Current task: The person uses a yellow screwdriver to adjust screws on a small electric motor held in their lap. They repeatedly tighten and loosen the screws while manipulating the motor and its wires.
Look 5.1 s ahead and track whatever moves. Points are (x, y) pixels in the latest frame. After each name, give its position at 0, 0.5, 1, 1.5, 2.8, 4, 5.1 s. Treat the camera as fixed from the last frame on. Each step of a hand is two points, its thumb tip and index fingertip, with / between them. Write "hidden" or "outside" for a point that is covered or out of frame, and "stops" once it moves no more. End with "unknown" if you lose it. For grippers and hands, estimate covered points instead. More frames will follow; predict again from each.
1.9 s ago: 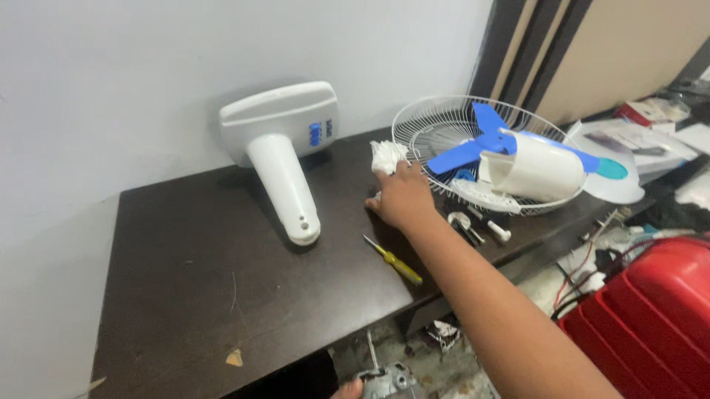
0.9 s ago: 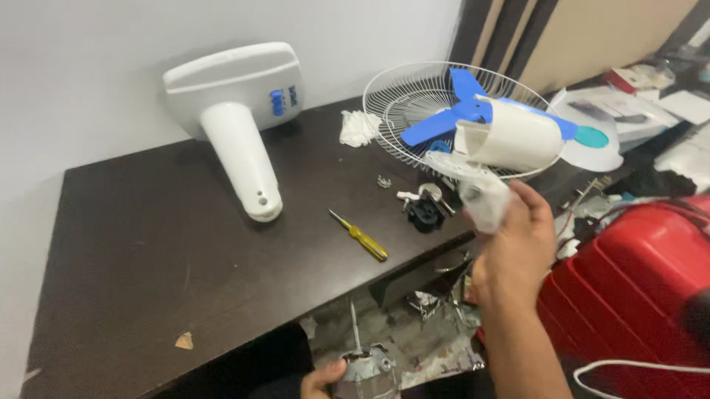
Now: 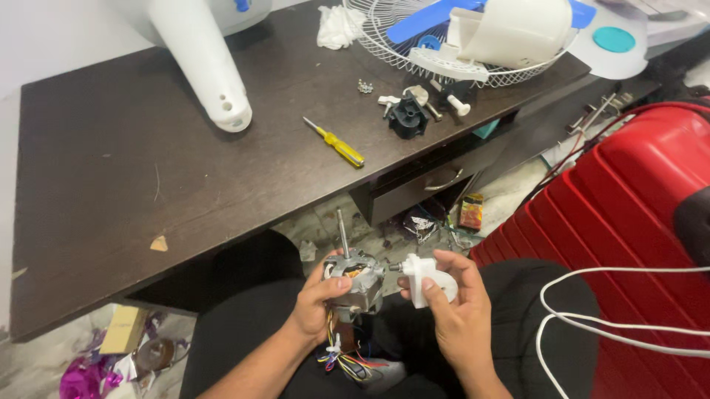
small metal electric motor with wires: (355, 283) (346, 278) (338, 273) (336, 272) (342, 278) (343, 277) (336, 275)
white plastic pivot bracket: (428, 280) (418, 280) (411, 277) (411, 275) (397, 265) (404, 262) (400, 277)
left hand: (342, 280)/(355, 254) (338, 280)/(347, 252) (331, 275)/(338, 245) (335, 279)/(339, 247) (336, 269)/(345, 252) (338, 268)/(347, 254) (336, 274)/(339, 253)
right hand: (426, 279)/(435, 255) (413, 285)/(424, 258) (411, 282)/(421, 260) (409, 283)/(417, 261) (414, 273)/(418, 262) (416, 273)/(412, 257) (408, 268)/(409, 265)

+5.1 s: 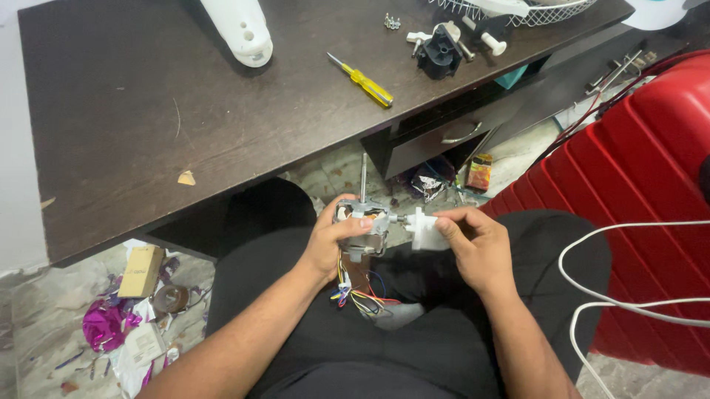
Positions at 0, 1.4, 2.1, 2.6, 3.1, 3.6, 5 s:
small metal electric motor with wires: (364, 226) (367, 222) (361, 225) (364, 226) (368, 224) (362, 220) (374, 240)
white plastic pivot bracket: (427, 231) (439, 224) (421, 213) (419, 224) (441, 228) (433, 203) (423, 281)
left hand: (365, 224)/(366, 205) (383, 236)/(374, 205) (362, 219)/(363, 202) (369, 224)/(368, 206) (381, 246)/(375, 206) (367, 223)/(368, 205) (380, 273)/(380, 218)
right hand: (437, 221)/(437, 219) (448, 232)/(439, 233) (439, 227)/(445, 212) (436, 228)/(437, 214) (449, 237)/(447, 237) (440, 224)/(433, 230) (405, 259)/(396, 258)

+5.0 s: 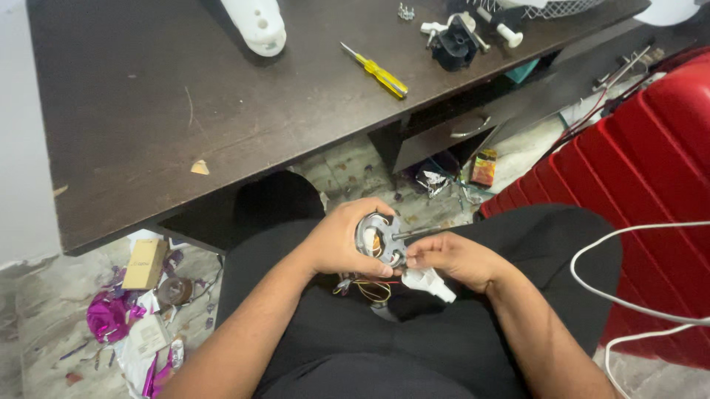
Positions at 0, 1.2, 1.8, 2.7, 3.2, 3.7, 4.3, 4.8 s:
white plastic pivot bracket: (427, 283) (412, 260) (422, 247) (420, 256) (413, 273) (416, 265) (420, 270) (421, 276)
right hand: (410, 260)/(400, 259) (406, 263)/(404, 255) (411, 258)/(414, 241) (412, 263)/(419, 245) (413, 261)/(411, 248) (410, 261)/(419, 241) (413, 264)/(417, 242) (416, 262)/(414, 248)

